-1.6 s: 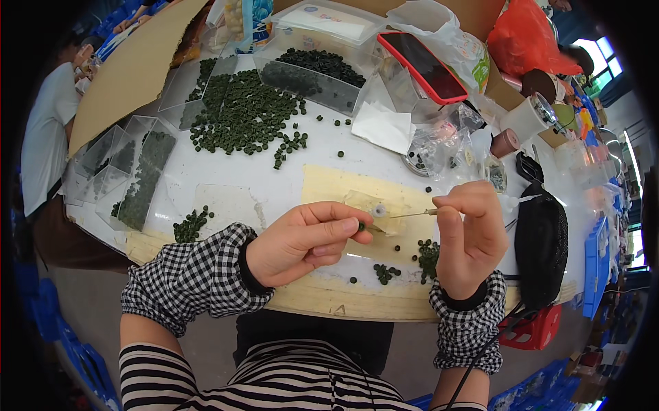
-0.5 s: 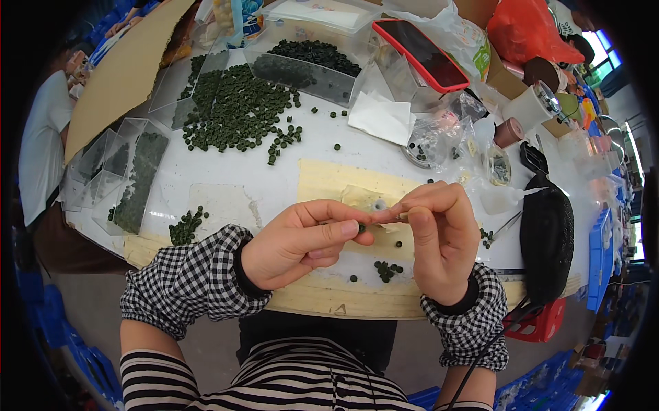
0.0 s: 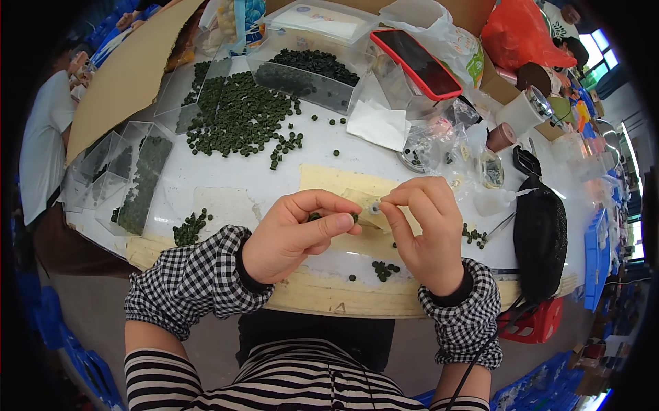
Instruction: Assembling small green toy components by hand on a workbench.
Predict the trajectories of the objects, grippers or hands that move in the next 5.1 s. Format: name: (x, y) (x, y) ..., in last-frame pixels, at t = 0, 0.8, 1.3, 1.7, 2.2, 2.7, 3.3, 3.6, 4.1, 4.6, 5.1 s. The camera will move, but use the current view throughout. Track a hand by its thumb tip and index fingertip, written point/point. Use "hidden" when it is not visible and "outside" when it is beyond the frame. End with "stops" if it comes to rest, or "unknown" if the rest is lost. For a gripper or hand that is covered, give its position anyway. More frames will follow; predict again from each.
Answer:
handful of small green toy parts: (314, 217) (304, 217) (303, 216) (303, 217) (301, 220) (302, 219) (301, 223) (302, 223) (303, 221) stops
right hand: (389, 206)/(397, 197) (369, 231)/(359, 206) (369, 231)/(358, 207) (366, 234)/(355, 210) (366, 237)/(355, 214) (369, 234)/(357, 212) (366, 238)/(355, 214) (366, 240)/(356, 215) (365, 239)/(355, 215) (367, 237)/(357, 212) (367, 235)/(357, 210)

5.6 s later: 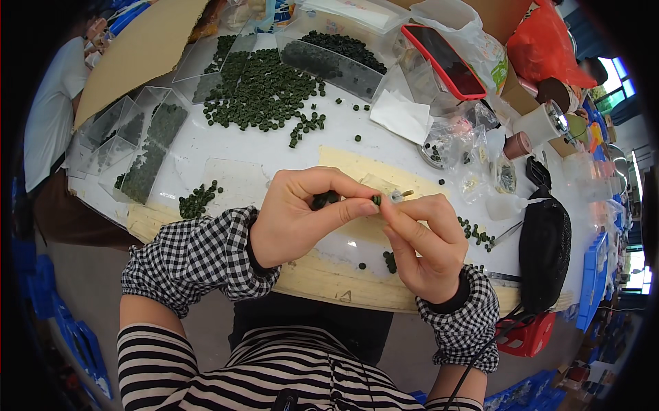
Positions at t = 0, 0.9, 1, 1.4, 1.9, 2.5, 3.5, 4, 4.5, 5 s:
small green toy wheel: (376, 199) (374, 201) (374, 202) (375, 198) (375, 196) (373, 203) (374, 204) (342, 167) (350, 172) (343, 182)
handful of small green toy parts: (324, 199) (323, 202) (323, 202) (323, 199) (321, 197) (320, 204) (321, 200) (294, 168) (301, 166) (295, 165)
left hand: (359, 211)/(370, 200) (359, 213)/(370, 202) (360, 213)/(370, 203) (359, 211)/(369, 197) (358, 209)/(372, 189) (359, 212)/(374, 196) (362, 214)/(374, 197) (334, 169)/(341, 170) (337, 175)/(338, 174) (328, 179)/(331, 165)
right hand: (386, 226)/(381, 196) (385, 228)/(377, 199) (386, 228)/(377, 199) (388, 224)/(380, 197) (387, 224)/(381, 197) (382, 231)/(373, 205) (391, 226)/(380, 203) (396, 226)/(392, 205) outside (383, 382)/(367, 368)

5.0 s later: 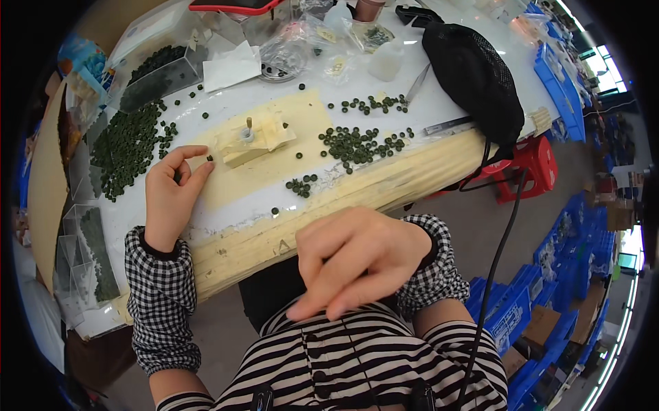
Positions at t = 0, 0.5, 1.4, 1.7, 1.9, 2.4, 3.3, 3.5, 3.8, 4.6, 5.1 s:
thin metal needle tool with brass handle: (249, 124) (249, 124) (249, 124) (249, 124) (249, 124) (249, 125) (236, 127) (238, 125) (238, 130) (253, 110) (238, 128)
small green toy wheel: hidden hidden hidden hidden (201, 139) (211, 142) (229, 151) (232, 153) (231, 153) (230, 151) (218, 143)
handful of small green toy parts: (177, 177) hidden hidden hidden hidden (186, 160) hidden hidden hidden (198, 169) (186, 170)
left hand: (208, 165)/(205, 152) (143, 153)/(150, 136) (177, 129)/(196, 118) (179, 132)/(196, 121) (185, 141)/(206, 127) (195, 146)/(215, 128) unknown
right hand: (336, 316)/(303, 310) (385, 136)/(389, 141) (249, 116)/(254, 110) (259, 127)/(256, 118) (257, 127)/(259, 120) (266, 117)/(261, 110) (242, 117)/(244, 118) (241, 117)/(243, 118) (238, 127)/(244, 122) (255, 100)/(262, 100) (250, 135)/(233, 117)

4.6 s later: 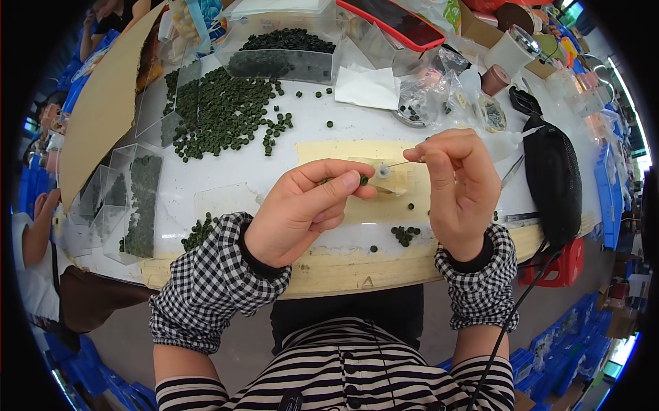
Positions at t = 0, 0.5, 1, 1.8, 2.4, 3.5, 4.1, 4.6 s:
thin metal needle tool with brass handle: (414, 160) (390, 167) (389, 161) stops
small green toy wheel: (364, 180) (356, 167) (359, 164) (359, 171) (360, 170) (363, 172) (362, 173) (363, 179)
handful of small green toy parts: (322, 182) (311, 178) (302, 190) (296, 200) (295, 198) hidden hidden hidden
left hand: (347, 176)/(367, 171) (344, 169)/(356, 163) (350, 181)/(356, 162) (349, 188)/(356, 162) (348, 187)/(355, 161) (353, 190)/(358, 163) (349, 188)/(356, 165) (348, 189)/(359, 170)
right hand: (418, 151)/(424, 154) (392, 176)/(392, 156) (376, 192)/(365, 163) (375, 197)/(365, 167) (374, 199)/(363, 171) (379, 198)/(367, 171) (376, 201)/(366, 173) (374, 208)/(363, 182)

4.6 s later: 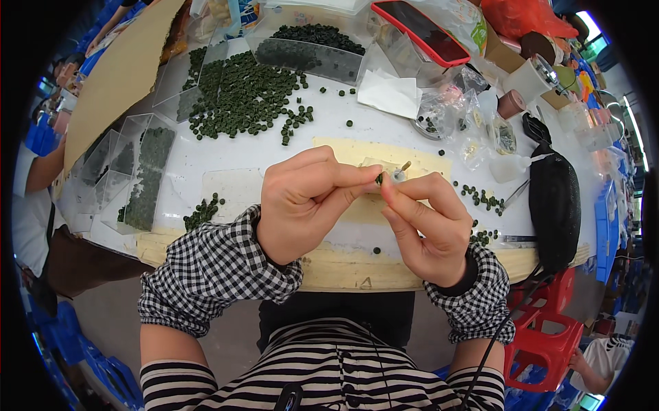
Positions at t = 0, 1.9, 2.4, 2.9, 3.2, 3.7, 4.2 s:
left hand: (363, 187)/(377, 170) (368, 191)/(376, 166) (366, 189)/(380, 165) (364, 189)/(378, 164) (365, 192)/(376, 165) (367, 205)/(387, 167) (367, 193)/(387, 161)

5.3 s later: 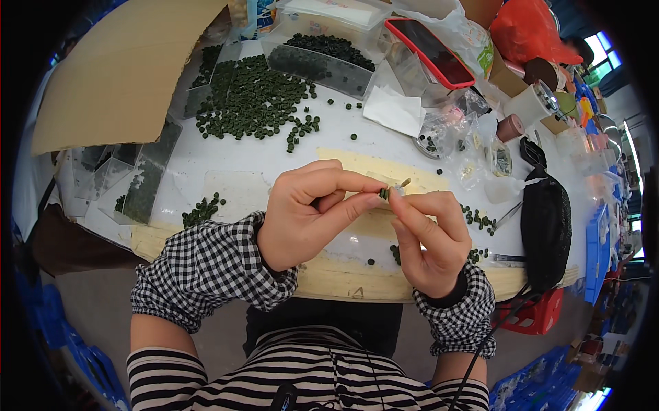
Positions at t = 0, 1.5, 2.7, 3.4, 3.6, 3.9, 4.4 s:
thin metal needle tool with brass handle: (405, 183) (405, 183) (408, 210) (416, 186) (403, 184) (406, 187) hidden
small green toy wheel: (384, 193) (379, 186) (386, 206) (385, 204) (384, 200) (382, 195) (376, 181)
left hand: (365, 205)/(377, 186) (365, 200)/(374, 178) (369, 214)/(382, 200) (369, 212)/(381, 197) (369, 210)/(379, 194) (366, 206)/(376, 186) (359, 190)/(366, 174)
right hand: (392, 218)/(392, 192) (406, 186)/(411, 171) (401, 212)/(422, 201) (419, 181)/(430, 178) (406, 185)/(414, 177) (410, 196)/(415, 177) (403, 207)/(405, 179)

